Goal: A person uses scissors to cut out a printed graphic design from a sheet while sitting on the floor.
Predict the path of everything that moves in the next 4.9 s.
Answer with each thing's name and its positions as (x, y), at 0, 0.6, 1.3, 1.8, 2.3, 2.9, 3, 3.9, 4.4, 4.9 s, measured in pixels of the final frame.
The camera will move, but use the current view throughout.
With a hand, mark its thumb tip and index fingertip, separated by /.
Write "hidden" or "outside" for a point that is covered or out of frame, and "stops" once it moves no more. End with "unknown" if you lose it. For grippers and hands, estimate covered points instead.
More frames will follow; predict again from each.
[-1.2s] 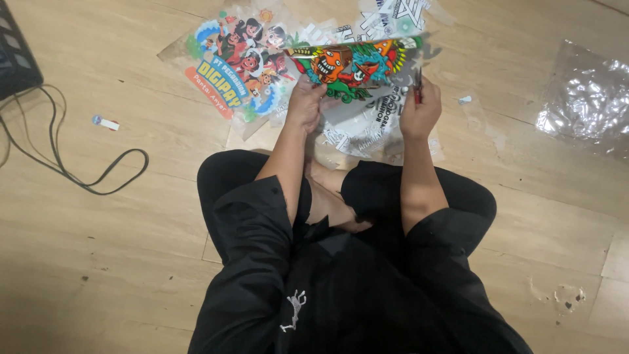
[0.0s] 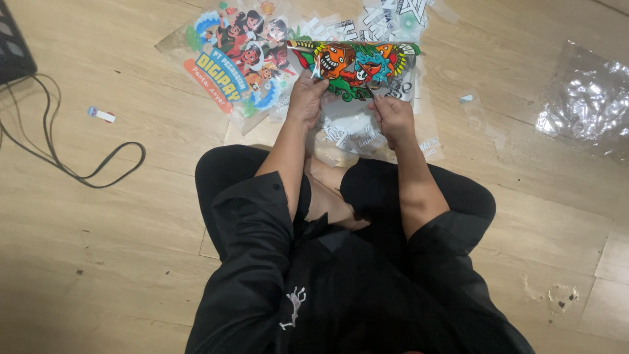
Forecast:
right hand: (380, 96)/(371, 109) (381, 96)/(380, 110) (381, 96)/(381, 110) (381, 95)/(383, 110) (380, 97)/(382, 111) (379, 100)/(383, 111) (379, 102)/(382, 114) stops

